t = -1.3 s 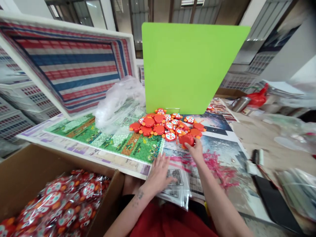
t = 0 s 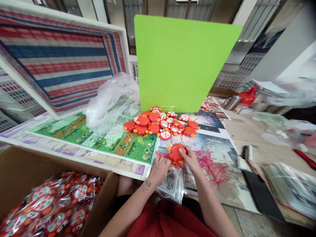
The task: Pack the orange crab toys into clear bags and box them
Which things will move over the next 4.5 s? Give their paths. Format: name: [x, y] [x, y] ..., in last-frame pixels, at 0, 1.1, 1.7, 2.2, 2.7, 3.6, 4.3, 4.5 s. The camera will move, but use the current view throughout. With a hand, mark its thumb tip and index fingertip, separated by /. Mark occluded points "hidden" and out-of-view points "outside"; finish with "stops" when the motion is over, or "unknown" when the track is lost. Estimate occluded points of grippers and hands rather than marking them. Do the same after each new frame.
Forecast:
orange crab toy: [177, 154] [166, 168] [165, 173] [166, 176] [165, 177] [168, 174] [168, 172] [167, 170]
clear plastic bag: [171, 176] [166, 173] [166, 172] [166, 176] [165, 177] [167, 174] [167, 172] [167, 170]
left hand: [169, 165]/[169, 166] [168, 159]/[167, 161] [164, 157]/[161, 155] [165, 159]/[166, 156] [163, 161]/[166, 161] [161, 161]/[160, 162] [157, 160]/[157, 162] [160, 161]/[159, 160]
right hand: [179, 149]/[179, 145] [178, 160]/[175, 150] [179, 154]/[175, 147] [165, 157]/[161, 149] [163, 157]/[158, 150] [194, 144]/[192, 140] [178, 159]/[177, 160] [175, 159]/[176, 158]

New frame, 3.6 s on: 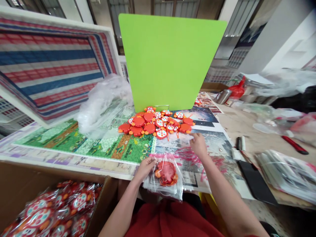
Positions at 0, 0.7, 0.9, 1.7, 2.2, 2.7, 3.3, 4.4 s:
orange crab toy: [167, 172] [167, 171] [166, 169] outside outside outside outside hidden
orange crab toy: [161, 134] [161, 134] [161, 134] [161, 134] [161, 134] [167, 137] [164, 154] [164, 173]
clear plastic bag: [166, 172] [166, 171] [165, 169] outside outside outside outside hidden
left hand: [158, 161]/[157, 162] [155, 160]/[155, 162] [158, 161]/[157, 160] [126, 169]/[132, 161] [167, 164]/[163, 162] [166, 162]/[160, 152] [166, 163]/[165, 161] [157, 159]/[153, 150]
right hand: [190, 140]/[188, 136] [175, 157]/[174, 158] [172, 158]/[174, 157] [169, 150]/[166, 145] [158, 140]/[160, 132] [168, 141]/[167, 134] [165, 149]/[161, 146] [173, 156]/[171, 149]

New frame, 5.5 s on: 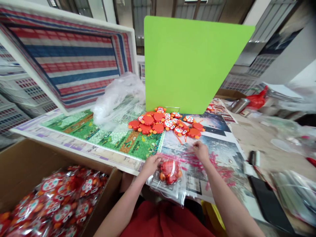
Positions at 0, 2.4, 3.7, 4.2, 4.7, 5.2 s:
orange crab toy: [194, 133] [195, 134] [184, 154] [173, 169] [173, 165] [169, 175]
left hand: [161, 159]/[164, 160] [165, 164]/[166, 162] [171, 164]/[172, 162] [171, 162]/[171, 163] [171, 162]/[171, 163] [166, 159]/[165, 154]
right hand: [193, 146]/[192, 146] [192, 136]/[195, 133] [187, 158]/[187, 150] [170, 153]/[166, 157] [180, 160]/[177, 153] [181, 156]/[179, 150]

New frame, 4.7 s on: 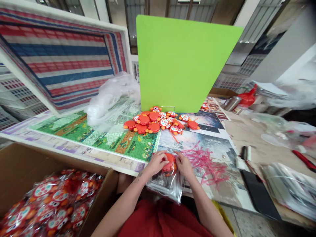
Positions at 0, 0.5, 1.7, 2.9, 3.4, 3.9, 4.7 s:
orange crab toy: [169, 163] [166, 173] [168, 172] [168, 170] [166, 164] [9, 190] hidden
clear plastic bag: [167, 173] [165, 172] [167, 172] [167, 170] [166, 165] [13, 189] hidden
left hand: [167, 161]/[167, 162] [162, 158]/[161, 153] [161, 159]/[162, 160] [158, 157]/[157, 159] [156, 152]/[154, 148] [113, 156]/[97, 139] [171, 177]/[173, 165]
right hand: [176, 159]/[173, 152] [177, 154]/[175, 149] [193, 144]/[191, 143] [180, 158]/[177, 158] [182, 151]/[182, 148] [177, 151]/[176, 150] [171, 156]/[168, 150]

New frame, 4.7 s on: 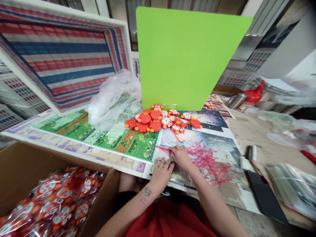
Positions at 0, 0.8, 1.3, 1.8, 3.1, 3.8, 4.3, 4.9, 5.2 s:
orange crab toy: [131, 123] [148, 136] [155, 142] [158, 141] [187, 161] [173, 166] [172, 162] [167, 172] [170, 172]
right hand: [173, 155]/[169, 149] [173, 156]/[168, 151] [174, 156]/[168, 152] [172, 152]/[168, 147] [188, 159]/[189, 153] [171, 151]/[168, 155] [181, 158]/[178, 150] [179, 152]/[179, 144] [176, 153]/[174, 144]

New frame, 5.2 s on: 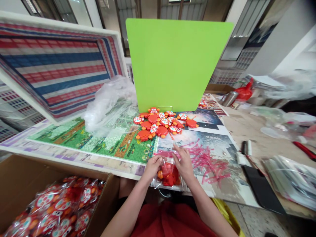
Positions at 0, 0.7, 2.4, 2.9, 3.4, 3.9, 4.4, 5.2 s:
left hand: [164, 157]/[165, 158] [165, 160]/[170, 159] [162, 159]/[161, 161] [162, 161]/[162, 161] [160, 162]/[160, 164] [162, 162]/[158, 160] [160, 160]/[159, 155] [158, 159]/[157, 162]
right hand: [173, 154]/[171, 145] [166, 155]/[161, 144] [244, 153]/[250, 152] [174, 162]/[175, 162] [182, 162]/[181, 162] [179, 163]/[178, 158] [176, 156]/[177, 150] [180, 161]/[178, 160]

